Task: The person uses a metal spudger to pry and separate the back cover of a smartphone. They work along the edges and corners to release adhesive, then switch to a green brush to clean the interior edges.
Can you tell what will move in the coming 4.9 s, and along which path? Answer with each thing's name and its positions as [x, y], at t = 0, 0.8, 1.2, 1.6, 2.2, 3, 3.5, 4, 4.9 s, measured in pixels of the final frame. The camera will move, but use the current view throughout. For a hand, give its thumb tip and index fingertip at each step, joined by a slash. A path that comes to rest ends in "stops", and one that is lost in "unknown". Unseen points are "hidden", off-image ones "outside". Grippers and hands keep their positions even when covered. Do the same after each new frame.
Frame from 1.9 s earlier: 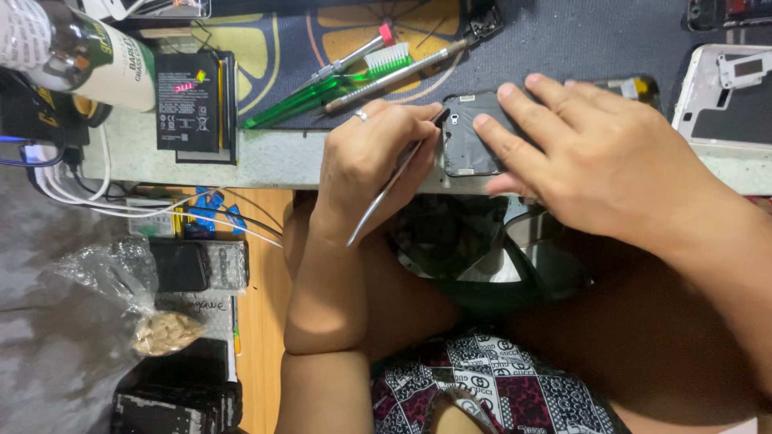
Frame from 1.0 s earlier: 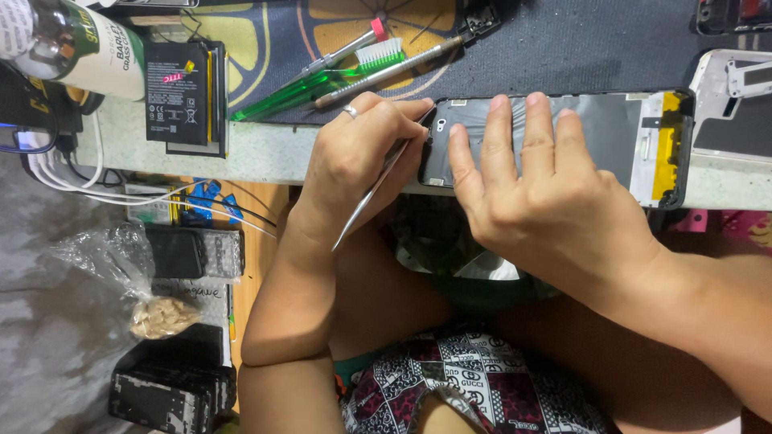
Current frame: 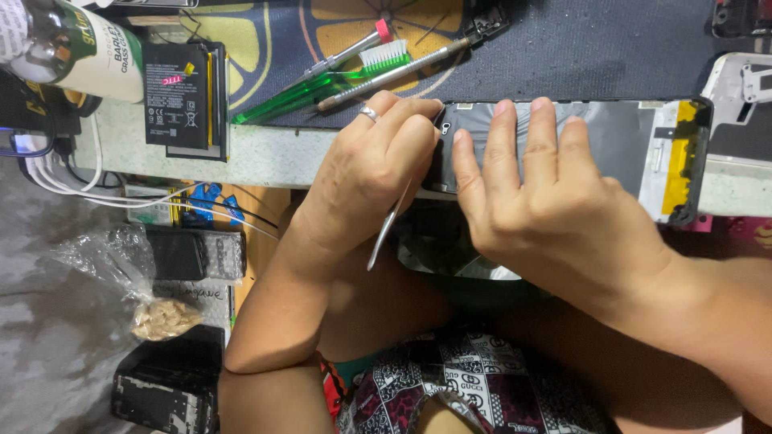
metal spudger: [403, 193] [391, 160] [385, 177] [386, 177] [391, 178] [391, 172] [401, 186] [391, 173] [375, 204]
gray smartphone chassis with yellow tape: [569, 157] [584, 136] [567, 164] [564, 172] [565, 169] [564, 171] [570, 164] [594, 135] [567, 114]
left hand: [424, 151]/[424, 140] [446, 117]/[434, 114] [432, 135]/[416, 133] [434, 131]/[420, 129] [431, 127]/[430, 122] [435, 126]/[425, 123] [433, 138]/[435, 130] [446, 131]/[438, 132] [412, 175]/[419, 149]
right hand: [491, 177]/[474, 125] [535, 170]/[501, 122] [500, 173]/[480, 126] [484, 178]/[475, 126] [485, 173]/[473, 122] [485, 175]/[473, 124] [497, 178]/[482, 123] [539, 171]/[508, 126] [529, 158]/[482, 131]

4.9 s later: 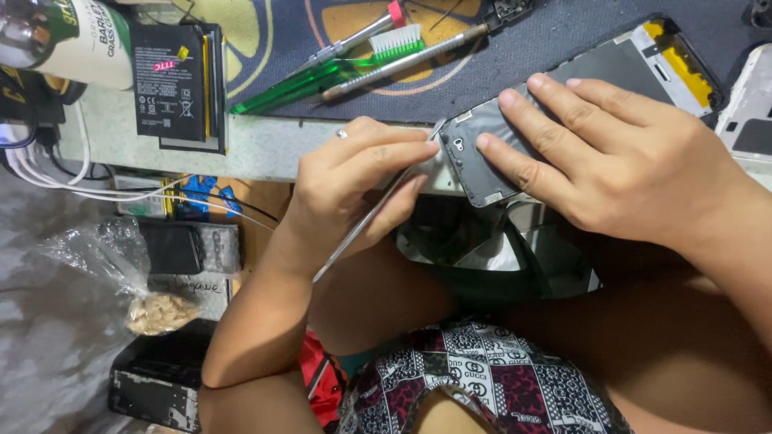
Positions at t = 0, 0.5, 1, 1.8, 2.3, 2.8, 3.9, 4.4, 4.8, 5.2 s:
metal spudger: [379, 203] [390, 208] [395, 198] [393, 213] [392, 213] [398, 216] [401, 205] [400, 205] [431, 193] [422, 215]
gray smartphone chassis with yellow tape: [581, 111] [590, 104] [587, 108] [586, 106] [582, 109] [581, 109] [584, 110] [581, 110] [581, 114] [555, 134]
left hand: [418, 172]/[426, 147] [416, 187]/[430, 158] [411, 182]/[435, 152] [419, 184]/[425, 165] [424, 179]/[419, 167] [421, 191]/[426, 162] [422, 187]/[431, 161] [425, 183]/[431, 162] [454, 165]/[460, 141] [443, 182]/[448, 168]
right hand: [540, 156]/[491, 128] [536, 159]/[492, 125] [538, 161]/[492, 132] [532, 160]/[490, 129] [539, 158]/[493, 130] [537, 156]/[492, 131] [534, 155]/[489, 130] [534, 153]/[490, 131] [564, 145]/[522, 110] [565, 151]/[533, 112]

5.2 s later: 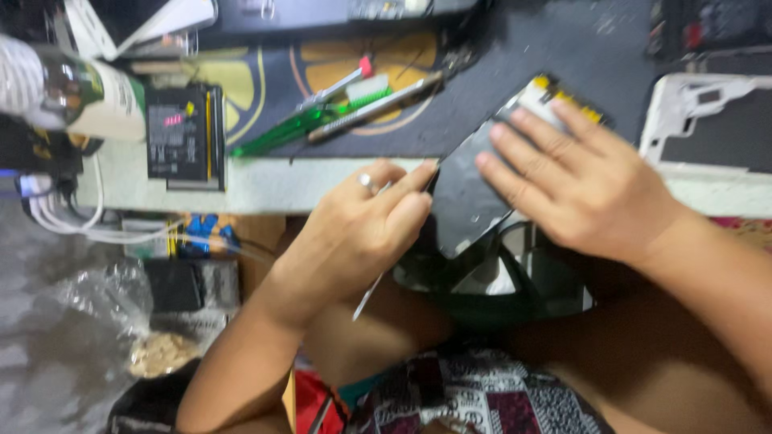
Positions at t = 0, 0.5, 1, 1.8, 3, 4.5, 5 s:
metal spudger: [398, 247] [400, 247] [420, 219] [448, 200] [439, 200] [414, 225] [425, 211]
left hand: [415, 216]/[417, 204] [415, 219]/[414, 202] [449, 186]/[455, 163] [474, 171]/[478, 146] [474, 160]/[478, 143] [444, 180]/[430, 186] [451, 171]/[449, 167]
right hand: [517, 183]/[485, 152] [513, 187]/[479, 156] [511, 186]/[477, 156] [513, 185]/[497, 143] [508, 189]/[502, 161] [506, 183]/[484, 155] [505, 186]/[483, 154]

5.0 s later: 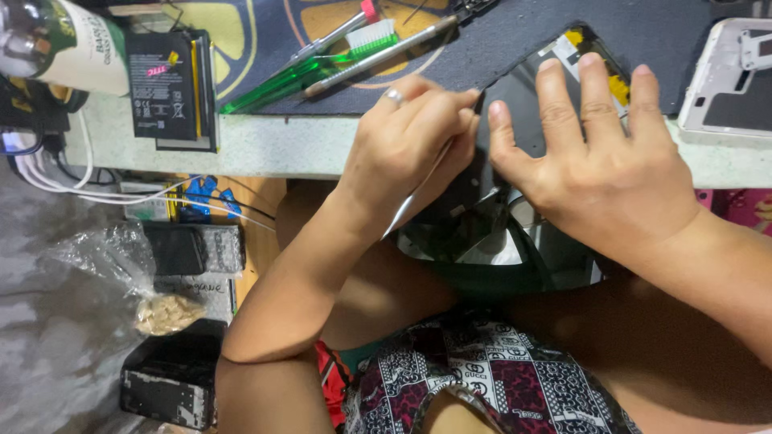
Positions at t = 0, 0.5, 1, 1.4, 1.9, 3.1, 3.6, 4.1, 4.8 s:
metal spudger: [433, 168] [430, 165] [437, 178] [436, 185] [428, 197] [439, 186] stops
gray smartphone chassis with yellow tape: [525, 128] [526, 130] [518, 130] [517, 124] [501, 123] [509, 115] [506, 116] stops
left hand: [465, 123]/[462, 117] [476, 111]/[460, 118] [472, 134]/[461, 134] [464, 150]/[458, 141] [444, 164]/[447, 141] [458, 137]/[450, 140] [452, 138]/[452, 132] [457, 142]/[458, 127] [452, 138]/[452, 132]
right hand: [526, 143]/[504, 104] [531, 142]/[508, 104] [555, 146]/[499, 114] [538, 168]/[512, 104] [498, 165]/[501, 56] [500, 169]/[500, 68] stops

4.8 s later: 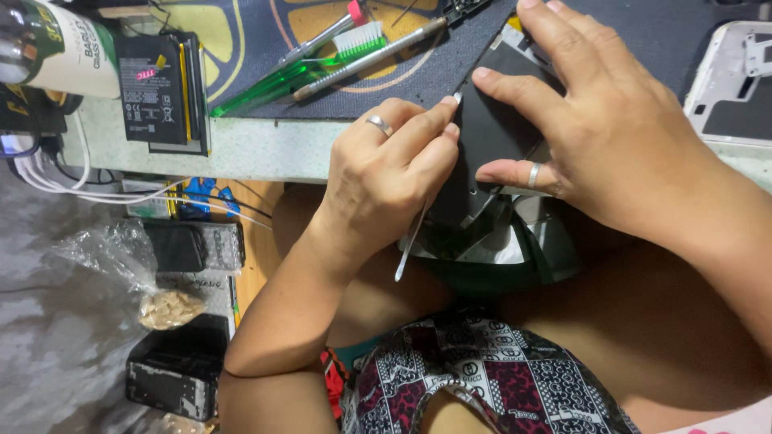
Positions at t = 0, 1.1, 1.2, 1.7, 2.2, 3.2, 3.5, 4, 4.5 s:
metal spudger: [428, 193] [416, 173] [405, 193] [430, 180] [422, 187] [418, 187] [430, 181] [430, 172] [434, 173]
left hand: [442, 144]/[441, 138] [450, 127]/[446, 117] [439, 144]/[437, 132] [449, 129]/[441, 132] [443, 139]/[435, 139] [439, 139]/[443, 129] [451, 130]/[447, 125] [459, 131]/[467, 110] [454, 137]/[458, 115]

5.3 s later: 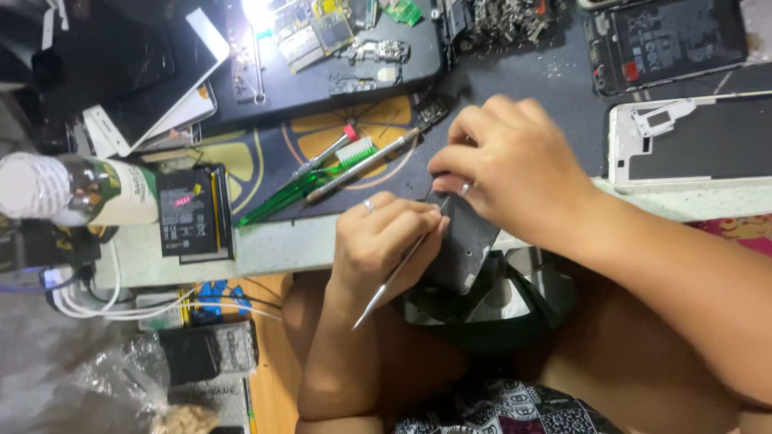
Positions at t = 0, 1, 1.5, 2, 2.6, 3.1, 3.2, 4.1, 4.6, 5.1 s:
metal spudger: [402, 263] [394, 279] [387, 268] [399, 254] [406, 258] [404, 257] [404, 258] [403, 256] [414, 236] [418, 238]
gray smartphone chassis with yellow tape: [473, 207] [471, 216] [454, 207] [453, 201] [462, 205] [451, 197] stops
left hand: [445, 219]/[432, 224] [437, 229]/[428, 227] [427, 222]/[415, 227] [424, 212]/[414, 206] [429, 211]/[419, 213] [419, 207]/[412, 218] [418, 208]/[411, 218] [420, 220]/[419, 205] [430, 197]/[426, 189] [427, 202]/[428, 188]
right hand: [439, 188]/[439, 169] [445, 194]/[457, 184] [485, 164]/[494, 152] [443, 177]/[446, 169] [437, 163]/[445, 156] [438, 162]/[443, 150] [437, 163]/[442, 151] [492, 176]/[510, 159] [472, 208]/[456, 169] [471, 206]/[457, 167]

